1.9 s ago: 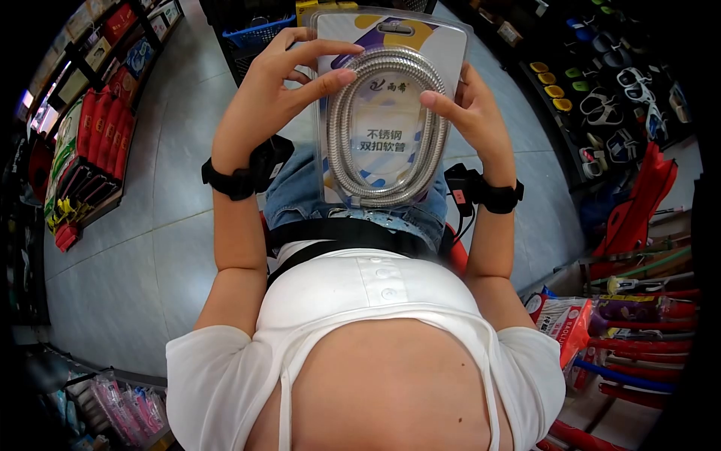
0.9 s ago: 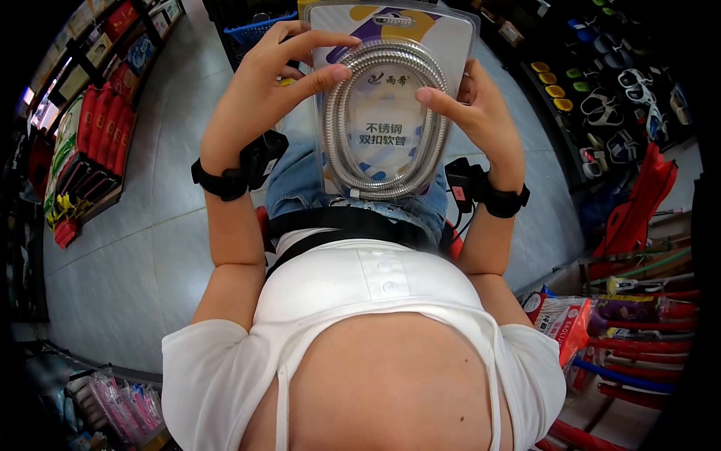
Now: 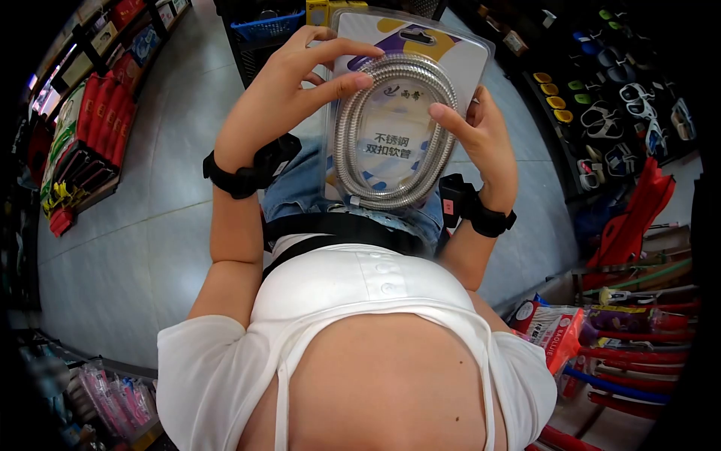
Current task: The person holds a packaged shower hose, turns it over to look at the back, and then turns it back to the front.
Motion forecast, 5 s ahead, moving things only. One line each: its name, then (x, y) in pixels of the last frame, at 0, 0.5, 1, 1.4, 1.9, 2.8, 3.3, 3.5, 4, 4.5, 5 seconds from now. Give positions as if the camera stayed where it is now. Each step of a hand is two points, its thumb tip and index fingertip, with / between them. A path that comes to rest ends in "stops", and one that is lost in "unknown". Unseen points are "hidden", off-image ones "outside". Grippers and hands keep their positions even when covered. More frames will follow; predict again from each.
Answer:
packaged steel shower hose: (399, 116) (399, 116) (398, 116) (398, 115) (386, 106) (380, 91) (380, 86) (383, 80) (369, 103) stops
left hand: (366, 90)/(372, 59) (363, 91)/(369, 58) (364, 87)/(369, 56) (362, 86)/(367, 57) (342, 74)/(337, 26) (345, 70)/outside (341, 59)/outside (341, 54)/outside (339, 59)/(338, 40) (339, 60)/(324, 54) (335, 62)/(316, 63)
right hand: (430, 107)/(447, 85) (428, 106)/(447, 84) (427, 104)/(446, 84) (426, 104)/(447, 85) (414, 121)/(435, 85) (400, 116)/(431, 84) (402, 107)/(433, 78) (409, 105)/(440, 73) (397, 103)/(420, 86) stops

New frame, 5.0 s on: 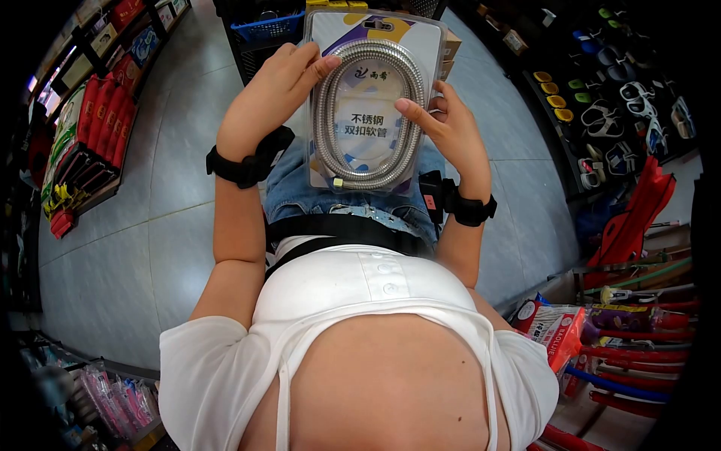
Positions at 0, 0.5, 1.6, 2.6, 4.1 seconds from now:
left hand: (336, 62)/(316, 64) (336, 64)/(319, 63) (338, 63)/(317, 67) (343, 68)/(316, 69) (345, 100)/(316, 68)

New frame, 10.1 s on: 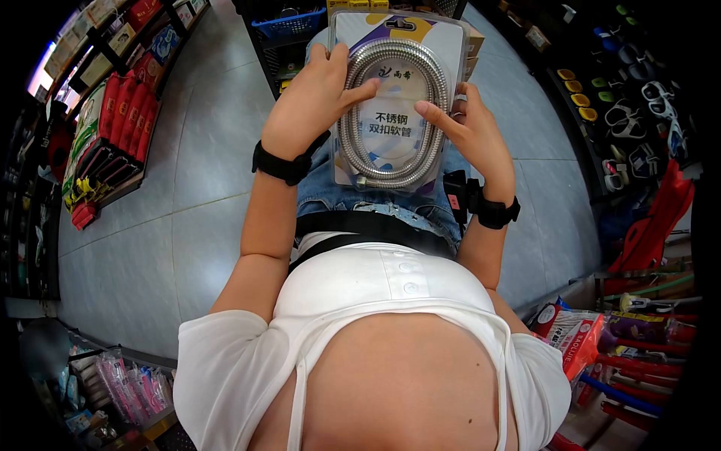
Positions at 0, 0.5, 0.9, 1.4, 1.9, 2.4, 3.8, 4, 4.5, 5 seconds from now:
right hand: (417, 106)/(448, 98) (416, 107)/(447, 97) (414, 108)/(448, 97) (415, 105)/(448, 96) (417, 106)/(454, 88) (560, 415)/(595, 397) (417, 94)/(459, 53) (414, 101)/(460, 57) (426, 131)/(457, 58) (422, 127)/(441, 56)

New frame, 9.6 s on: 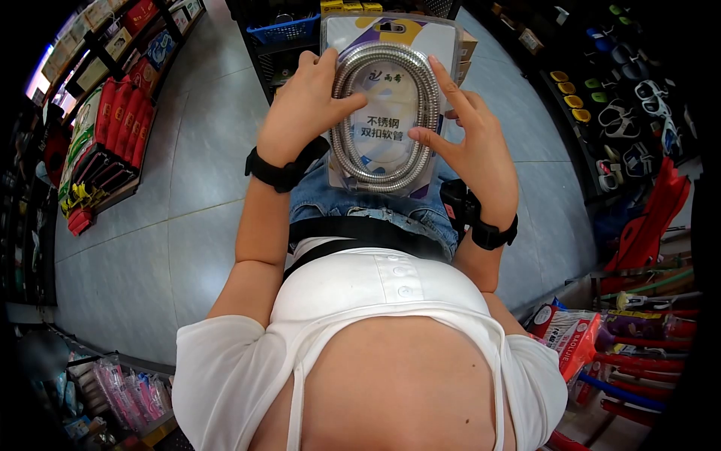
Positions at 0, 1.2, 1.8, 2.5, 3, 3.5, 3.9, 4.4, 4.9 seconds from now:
right hand: (412, 139)/(431, 63) (413, 135)/(429, 62) (411, 134)/(429, 61) (413, 133)/(430, 61) (411, 133)/(429, 61) (411, 133)/(428, 62) (423, 124)/(430, 61) (428, 118)/(431, 62) (429, 115)/(433, 61)

